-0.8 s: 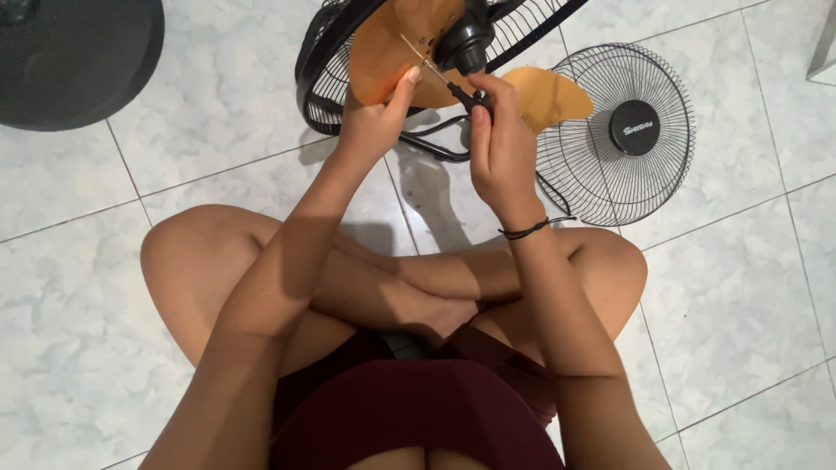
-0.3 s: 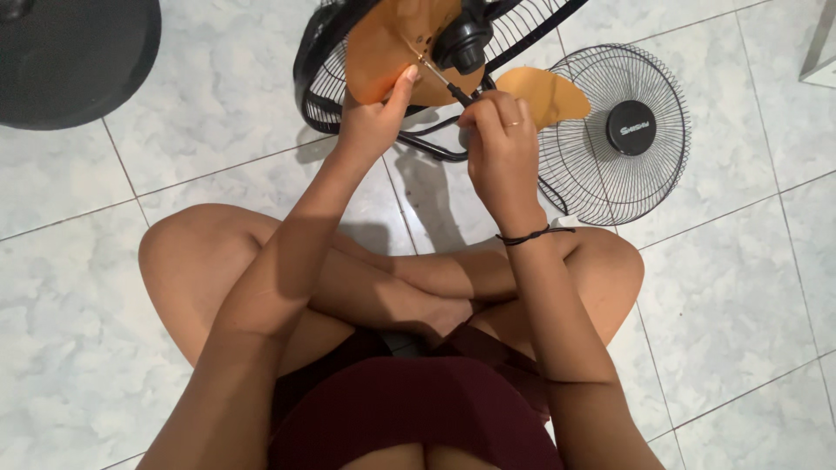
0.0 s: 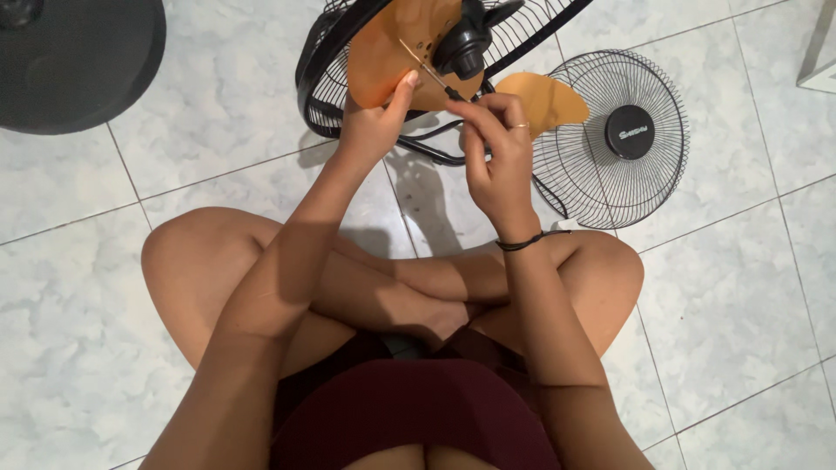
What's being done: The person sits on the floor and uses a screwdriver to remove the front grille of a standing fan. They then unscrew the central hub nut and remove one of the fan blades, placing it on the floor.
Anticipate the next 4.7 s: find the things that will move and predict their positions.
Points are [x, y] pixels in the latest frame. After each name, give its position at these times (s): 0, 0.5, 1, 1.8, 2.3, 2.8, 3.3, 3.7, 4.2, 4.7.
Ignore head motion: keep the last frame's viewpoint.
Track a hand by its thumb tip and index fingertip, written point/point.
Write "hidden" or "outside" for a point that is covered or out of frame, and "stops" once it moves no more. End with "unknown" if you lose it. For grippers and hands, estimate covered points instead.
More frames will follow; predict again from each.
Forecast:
black-handled screwdriver: [455, 94] [454, 94] [460, 95] [416, 232] [476, 166] [468, 204] [467, 181] [472, 103] stops
right hand: [468, 126]/[453, 105] [464, 127]/[458, 121] [486, 98]/[476, 81] [448, 130]/[453, 126] [459, 183]/[451, 172] [476, 175]/[486, 171] [457, 185]/[468, 177] [497, 124]/[500, 112] [506, 128]/[508, 118] [501, 130]/[502, 120]

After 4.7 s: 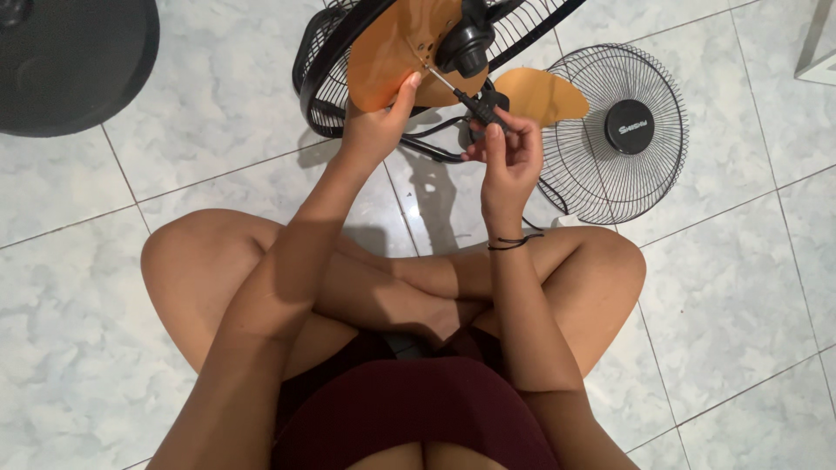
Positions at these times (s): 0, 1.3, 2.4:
right hand: [495, 126]/[496, 116] [491, 127]/[493, 118] [478, 120]/[485, 99]

